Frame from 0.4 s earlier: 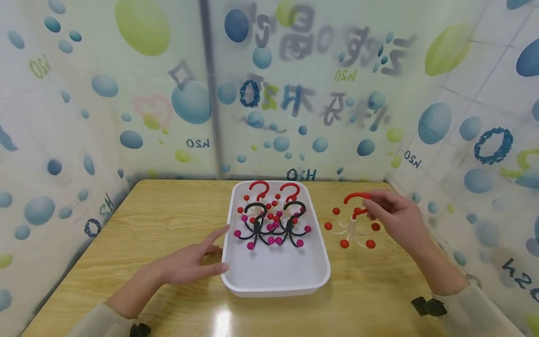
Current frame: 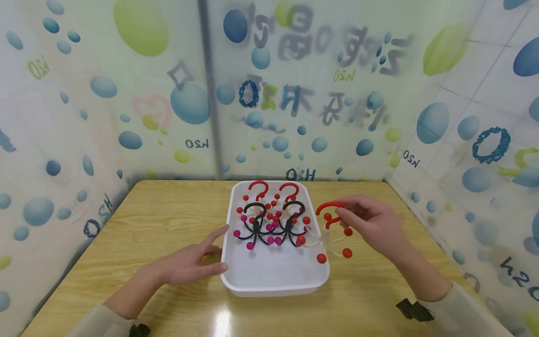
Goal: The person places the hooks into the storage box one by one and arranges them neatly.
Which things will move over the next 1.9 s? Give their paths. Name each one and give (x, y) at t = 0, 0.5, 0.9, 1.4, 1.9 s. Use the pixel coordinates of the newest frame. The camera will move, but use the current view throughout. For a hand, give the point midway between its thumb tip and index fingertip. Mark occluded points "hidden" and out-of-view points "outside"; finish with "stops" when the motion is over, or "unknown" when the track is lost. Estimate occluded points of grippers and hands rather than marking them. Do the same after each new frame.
cream multi-prong hanger with red hook and ball tips: (326, 235) (291, 244) (283, 250) (277, 254) hidden
right hand: (331, 210) (296, 221) (284, 227) (278, 236) unknown

